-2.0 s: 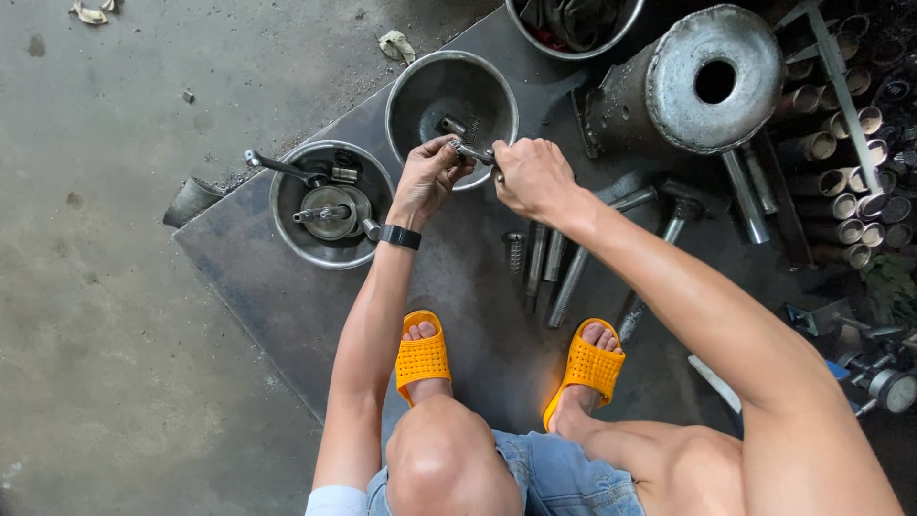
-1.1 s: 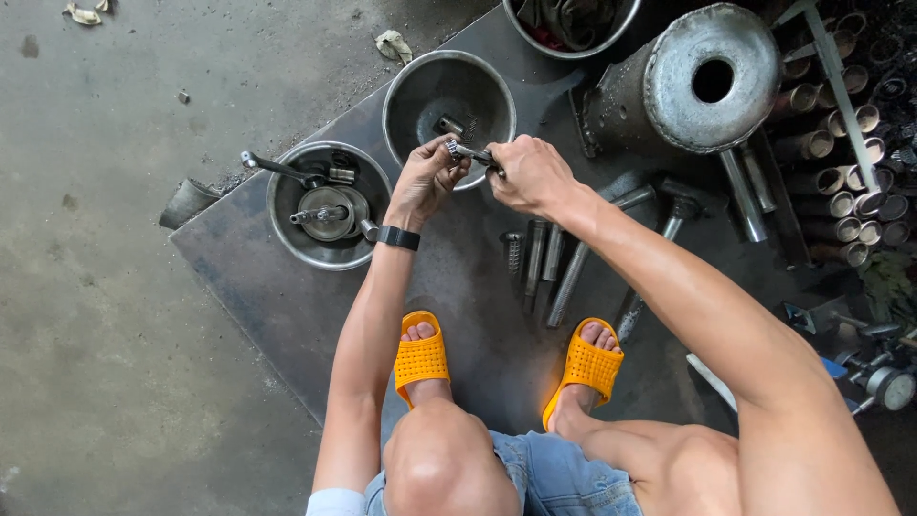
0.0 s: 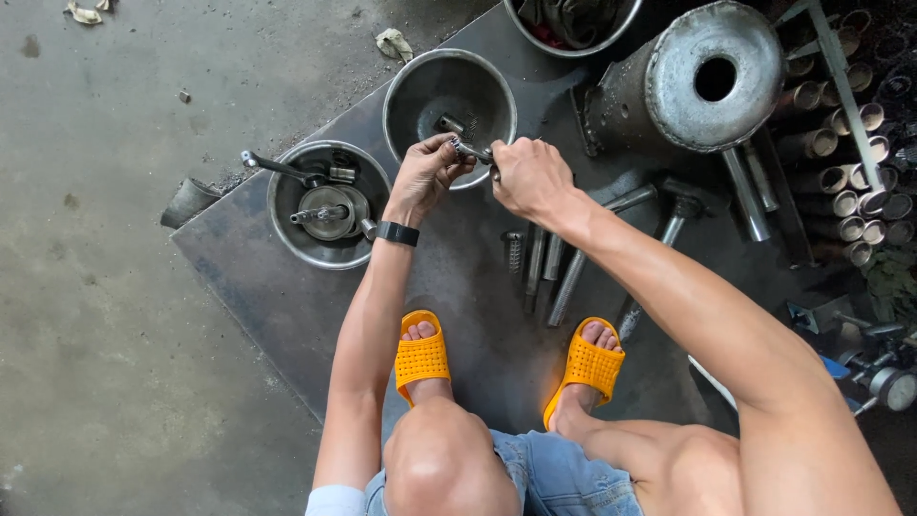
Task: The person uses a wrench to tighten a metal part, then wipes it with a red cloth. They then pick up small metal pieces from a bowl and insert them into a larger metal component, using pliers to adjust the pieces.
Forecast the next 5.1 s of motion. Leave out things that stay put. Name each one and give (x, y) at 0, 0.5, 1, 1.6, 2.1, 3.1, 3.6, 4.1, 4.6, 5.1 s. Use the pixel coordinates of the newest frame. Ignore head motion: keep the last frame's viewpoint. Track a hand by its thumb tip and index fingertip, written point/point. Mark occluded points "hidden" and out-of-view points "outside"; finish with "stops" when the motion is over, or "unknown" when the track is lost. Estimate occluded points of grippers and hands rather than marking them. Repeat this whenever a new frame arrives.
small metal bearing cage: (454, 142) (451, 144) (452, 148) (453, 147) (454, 141) (457, 138) (450, 135) (453, 137) (439, 124) outside
metal pliers: (484, 156) (485, 155) (484, 160) (483, 156) (486, 152) (490, 148) (596, 149) (661, 243) (636, 248) (636, 248)
olive-grey rag: (576, 16) (576, 16) (576, 16) (576, 16) (576, 16) (576, 16) (576, 16) (576, 16) (576, 16) outside
left hand: (453, 144)/(458, 139) (450, 148)/(457, 133) (452, 149)/(456, 142) (452, 149)/(455, 141) (447, 139)/(458, 133) (452, 138)/(457, 129) (465, 150)/(462, 144) (464, 152)/(453, 147) (448, 131)/(446, 138) (524, 5)/outside
right hand: (502, 174)/(507, 168) (494, 168)/(502, 169) (503, 174)/(506, 170) (505, 171)/(503, 159) (498, 167)/(492, 152) (504, 165)/(505, 148) (608, 169)/(615, 155) (653, 258)/(675, 248) (553, 20)/outside outside

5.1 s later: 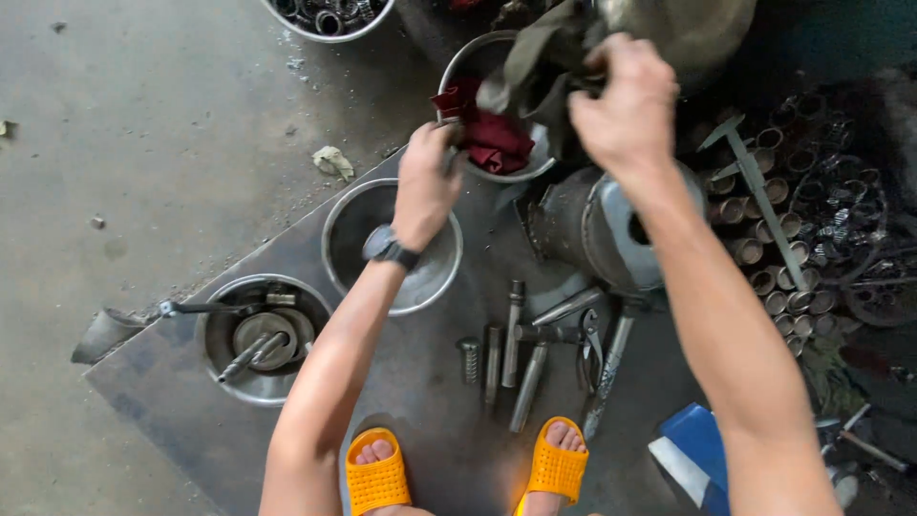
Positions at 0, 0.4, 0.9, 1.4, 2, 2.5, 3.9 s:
small metal bearing cage: (453, 135) (437, 191) (398, 324) (458, 362) (439, 363) (485, 406) (512, 397)
red cloth: (487, 129) (504, 109) (461, 410) (531, 449) (567, 376) (549, 371) (524, 393)
olive-grey rag: (547, 60) (612, 62) (522, 210) stops
left hand: (461, 156)/(461, 132) (462, 122)/(460, 96) (437, 356)/(430, 339) (486, 379)/(480, 378) (454, 375)/(460, 367) (483, 421)/(489, 423) (500, 425)/(512, 408)
right hand: (589, 93)/(592, 68) (647, 83)/(671, 82) (492, 292)/(477, 244) (603, 409)/(601, 400) (570, 407)/(558, 388) (553, 376)/(548, 368) (528, 378)/(518, 380)

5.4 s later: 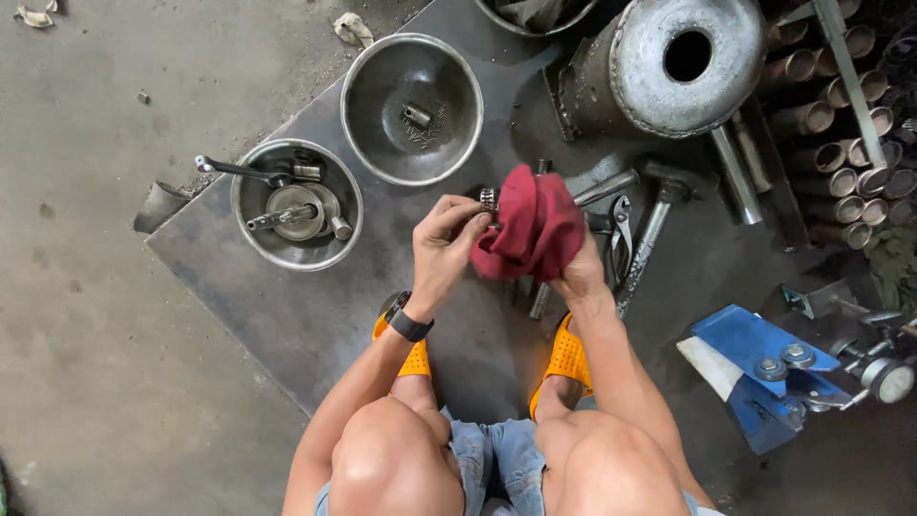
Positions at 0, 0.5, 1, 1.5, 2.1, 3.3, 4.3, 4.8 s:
small metal bearing cage: (489, 199) (504, 230) (495, 228) (478, 211) (485, 247) (508, 248) (504, 237) (497, 245)
red cloth: (530, 225) (530, 236) (527, 234) (545, 218) (511, 232) (524, 235) (505, 251) (508, 254)
left hand: (487, 214)/(493, 208) (506, 242)/(509, 242) (507, 247)/(517, 250) (475, 218)/(485, 221) (494, 252)/(487, 254) (503, 254)/(507, 256) (499, 243)/(502, 246) (495, 249)/(495, 258)
right hand: (539, 246)/(536, 246) (533, 239)/(529, 235) (515, 250)/(516, 246) (523, 239)/(529, 234) (498, 271)/(511, 260) (510, 259)/(533, 241) (500, 221)/(492, 219) (506, 226)/(496, 230)

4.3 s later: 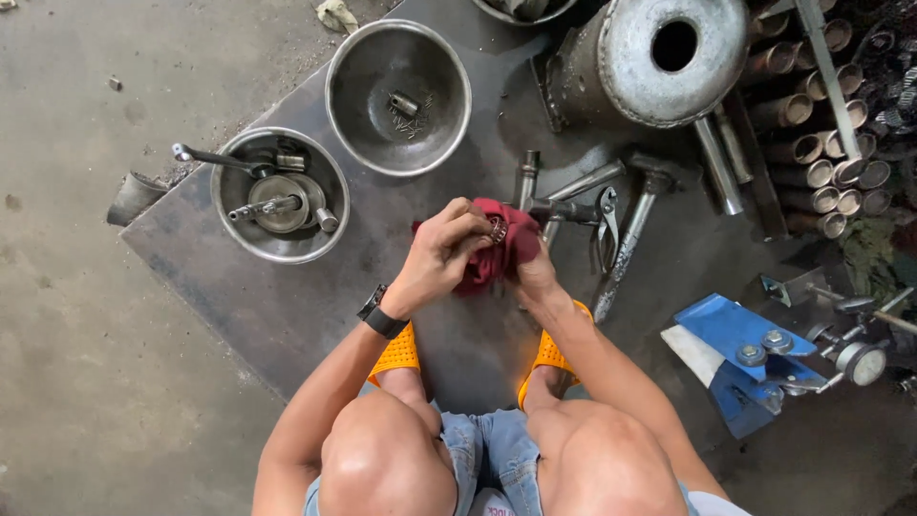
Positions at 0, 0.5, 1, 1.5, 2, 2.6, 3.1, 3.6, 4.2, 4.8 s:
small metal bearing cage: (496, 228) (489, 236) (445, 240) (400, 186) (418, 225) (329, 297) (309, 333) (346, 324) (382, 305) (360, 338)
red cloth: (494, 244) (501, 245) (504, 254) (533, 79) outside outside stops
shallow steel dish: hidden hidden hidden outside outside outside (463, 224) (410, 246) stops
short steel tube: hidden hidden hidden hidden hidden hidden hidden hidden (805, 159) (521, 242)
left hand: (491, 234)/(494, 237) (488, 240)/(487, 249) (442, 232)/(452, 240) (394, 204)/(406, 199) (407, 231)/(416, 234) (333, 302)/(334, 292) (308, 345)/(313, 340) (332, 329)/(340, 325) (369, 310)/(382, 310) (349, 337)/(362, 334)
right hand: (491, 213)/(482, 210) (497, 217)/(488, 221) (477, 273)/(485, 254) (526, 109)/(550, 64) outside outside (530, 275)/(526, 279) (448, 307)/(455, 302) (786, 163)/(787, 168) (523, 233)/(540, 230)

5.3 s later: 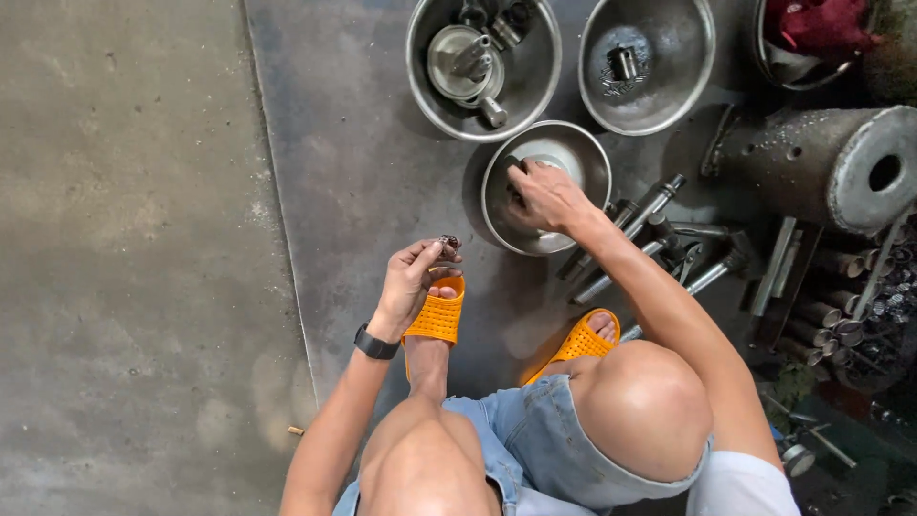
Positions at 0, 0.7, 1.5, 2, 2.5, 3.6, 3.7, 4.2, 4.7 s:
small metal bearing cage: (450, 244) (455, 235) (464, 236) (465, 242) (567, 209) (537, 235) (544, 243) (510, 198) (507, 176)
short steel tube: (519, 178) (525, 184) (531, 186) (576, 206) (635, 241) (886, 309) hidden hidden hidden
left hand: (439, 243)/(450, 251) (444, 236)/(455, 241) (453, 237)/(464, 246) (452, 242)/(463, 250) (564, 207)/(571, 214) (533, 235)/(536, 242) (540, 240)/(544, 246) (510, 204)/(506, 195) (506, 186)/(510, 174)
right hand: (510, 207)/(522, 185) (523, 204)/(532, 187) (532, 208)/(536, 192) (555, 212)/(572, 212) (617, 257)/(624, 264) (870, 295)/(879, 300) (880, 292)/(888, 290) (533, 186)/(547, 154) (530, 179)/(530, 170)

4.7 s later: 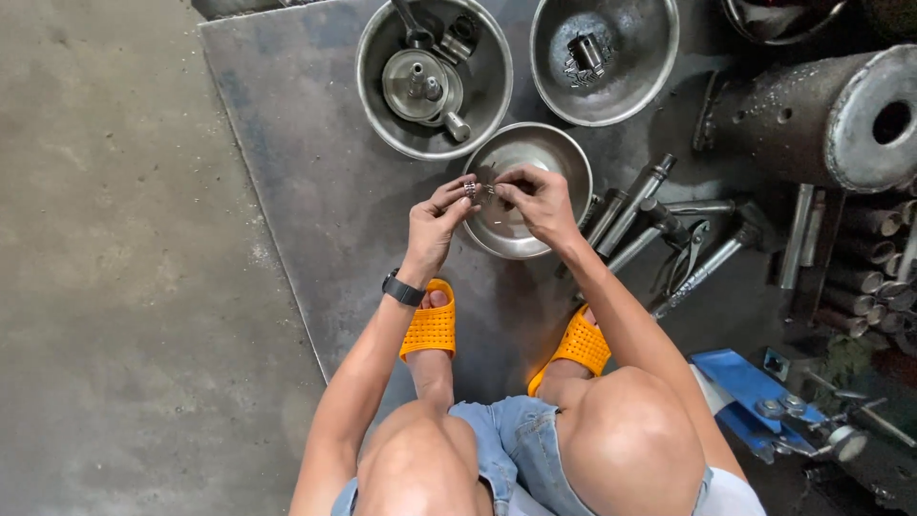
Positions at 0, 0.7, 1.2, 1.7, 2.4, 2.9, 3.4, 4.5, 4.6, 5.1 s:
small metal bearing cage: (471, 189) (492, 198) (474, 200) (485, 197) (489, 191) (490, 194) (488, 196) (475, 190) stops
left hand: (471, 199)/(474, 186) (491, 214)/(496, 199) (475, 208)/(478, 196) (487, 207)/(486, 194) (489, 206)/(492, 197) (492, 210)/(498, 199) (489, 209)/(492, 200) (482, 200)/(479, 191) stops
right hand: (497, 187)/(496, 179) (489, 206)/(499, 190) (485, 212)/(486, 202) (497, 199)/(495, 200) (503, 190)/(506, 184) (492, 196)/(500, 183) (499, 179)/(504, 180) (493, 216)/(494, 209) (489, 218)/(490, 214) (490, 218)/(490, 218)

